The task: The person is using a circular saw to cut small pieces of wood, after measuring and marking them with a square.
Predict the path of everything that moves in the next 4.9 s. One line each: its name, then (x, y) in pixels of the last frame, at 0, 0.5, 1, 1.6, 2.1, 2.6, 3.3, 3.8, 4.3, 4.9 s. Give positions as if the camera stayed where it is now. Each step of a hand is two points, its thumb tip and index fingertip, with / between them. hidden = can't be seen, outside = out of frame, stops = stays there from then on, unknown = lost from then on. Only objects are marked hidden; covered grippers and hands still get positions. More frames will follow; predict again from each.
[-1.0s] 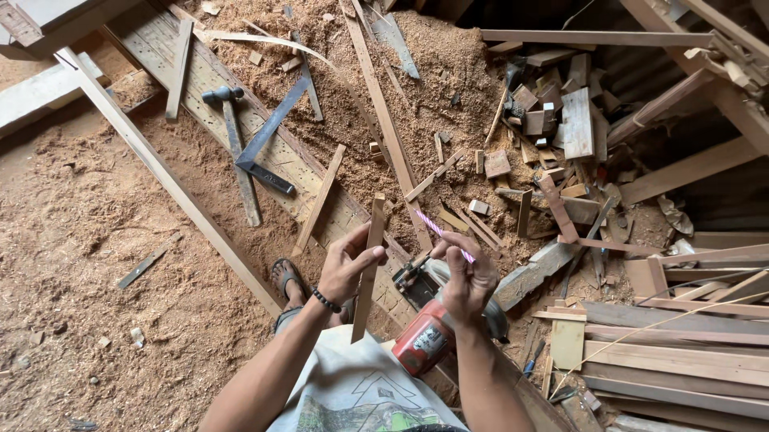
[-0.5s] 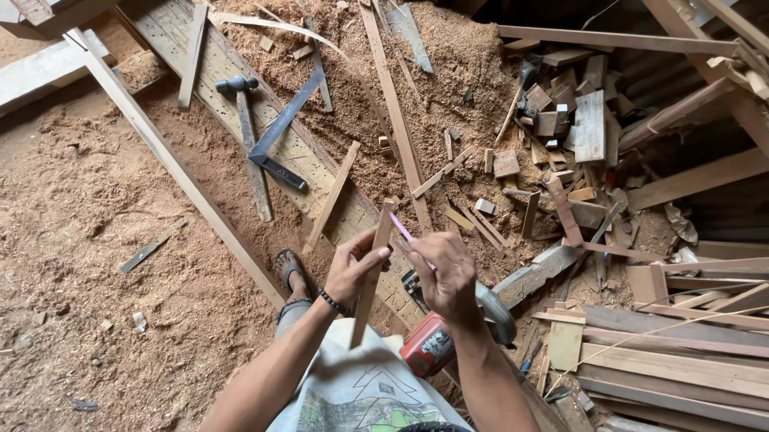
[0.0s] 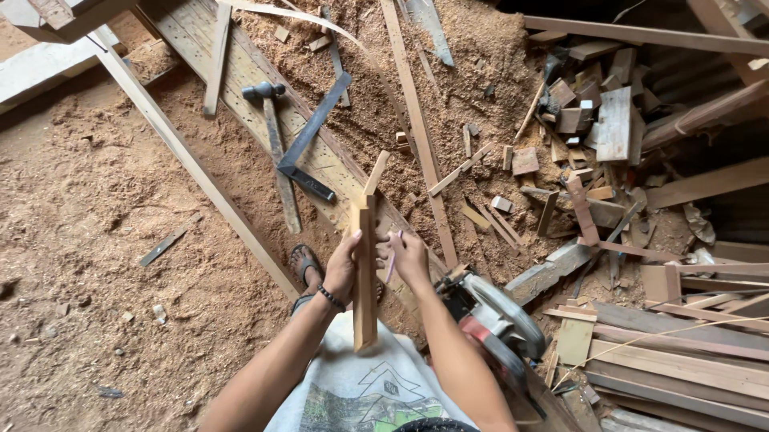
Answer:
brown wood strip: (367, 276) (350, 249) (420, 271) (427, 276) (424, 273) hidden hidden hidden hidden hidden
pale wood strip with angled end: (357, 258) (339, 237) (387, 250) (380, 248) stops
red circular saw: (493, 326) (493, 326) (493, 326) (493, 326) (482, 333) (460, 289) (448, 272) (447, 268) stops
left hand: (362, 229)/(376, 234) (355, 222)/(353, 224) (404, 236)/(395, 214) (411, 241)/(404, 223) (409, 316)/(406, 325) (413, 309)/(407, 323) stops
right hand: (385, 237)/(380, 247) (364, 239)/(364, 245) (421, 279)/(419, 279) (441, 309)/(451, 308) (494, 362)/(496, 366) (483, 308)/(463, 302) (478, 285)/(458, 287) stops

